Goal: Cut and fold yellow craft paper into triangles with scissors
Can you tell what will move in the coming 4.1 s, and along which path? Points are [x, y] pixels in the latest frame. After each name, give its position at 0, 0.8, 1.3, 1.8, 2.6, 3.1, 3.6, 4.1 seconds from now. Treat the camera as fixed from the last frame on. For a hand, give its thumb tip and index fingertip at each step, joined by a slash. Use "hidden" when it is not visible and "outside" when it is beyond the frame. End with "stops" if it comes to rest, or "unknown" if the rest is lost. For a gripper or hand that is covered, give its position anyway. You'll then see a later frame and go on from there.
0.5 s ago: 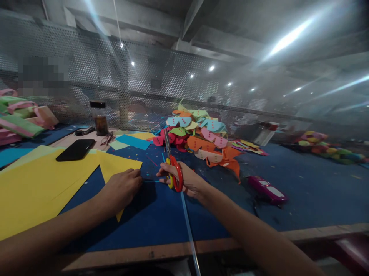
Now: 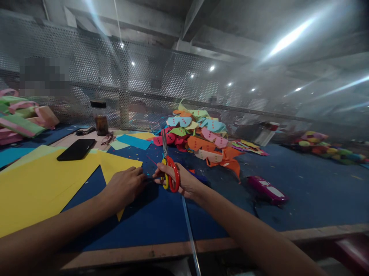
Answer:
small blue paper strip: [149, 179] [147, 181] [146, 181] [146, 188] [147, 203] [147, 229] [145, 256] [144, 260]
left hand: [144, 181]/[144, 181] [141, 181]/[143, 183] [140, 182]/[142, 185] [142, 211]/[145, 190] [138, 237]/[146, 197] [136, 251]/[143, 227] [113, 269]/[137, 256] [123, 260]/[135, 254]
right hand: [157, 163]/[158, 170] [155, 164]/[156, 172] [155, 164]/[155, 172] [155, 166]/[157, 173] [154, 166]/[157, 175] [154, 167]/[157, 174] [154, 168]/[156, 174] [153, 169]/[156, 176]

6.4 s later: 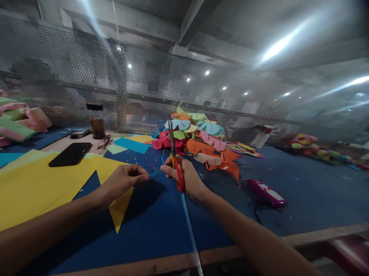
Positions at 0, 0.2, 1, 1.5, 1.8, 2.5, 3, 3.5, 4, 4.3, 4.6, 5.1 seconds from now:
red and yellow scissors: [175, 159] [172, 160] [171, 161] [167, 173] [166, 174] stops
small blue paper strip: [155, 174] [155, 174] [141, 175] [132, 175] [130, 176] [130, 172] [131, 173] stops
right hand: [158, 166]/[166, 166] [156, 169]/[164, 167] [157, 169]/[164, 169] [160, 177]/[169, 174] [160, 179]/[170, 177] [160, 183]/[168, 180] [161, 183]/[169, 182] stops

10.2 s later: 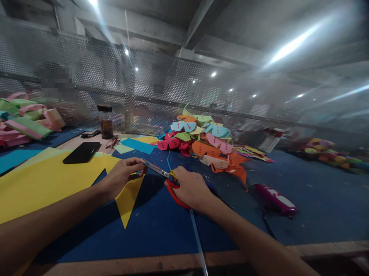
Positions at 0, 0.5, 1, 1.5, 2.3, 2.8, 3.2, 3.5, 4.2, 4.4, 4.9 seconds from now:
small blue paper strip: [139, 173] [139, 174] [139, 174] [140, 174] [140, 175] [140, 175] [140, 175] [140, 175] [157, 182] [158, 184] [156, 176]
left hand: [149, 166]/[146, 166] [149, 168]/[146, 168] [149, 166]/[147, 168] [149, 165]/[146, 167] [150, 167]/[146, 169] [150, 167]/[146, 169] [151, 167]/[146, 170] [151, 167]/[145, 171] [159, 184]/[156, 180] [160, 187]/[156, 183] [158, 180]/[153, 181]
right hand: [168, 182]/[173, 179] [167, 183]/[174, 181] [167, 183]/[173, 182] [167, 182]/[173, 181] [166, 183]/[173, 182] [167, 183]/[173, 182] [167, 182]/[174, 183] [167, 183]/[174, 183] [156, 183]/[163, 185] [155, 188]/[160, 187] [163, 182]/[166, 181]

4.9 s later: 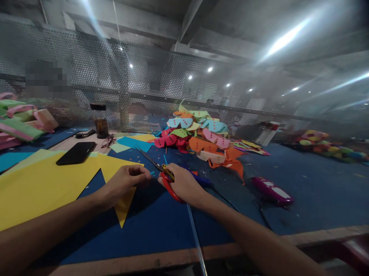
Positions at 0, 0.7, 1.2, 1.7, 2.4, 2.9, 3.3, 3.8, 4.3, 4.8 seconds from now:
small blue paper strip: [152, 174] [140, 165] stops
left hand: [154, 177]/[149, 179] [143, 161]/[139, 163] [143, 163]/[139, 163] stops
right hand: [160, 179]/[163, 178] [162, 178]/[169, 175] [162, 179]/[168, 176] [163, 179]/[169, 177] [163, 179]/[169, 177] [164, 179]/[171, 178] [164, 178]/[169, 174] [163, 179]/[169, 174] [164, 179]/[169, 178] [164, 179]/[171, 179]

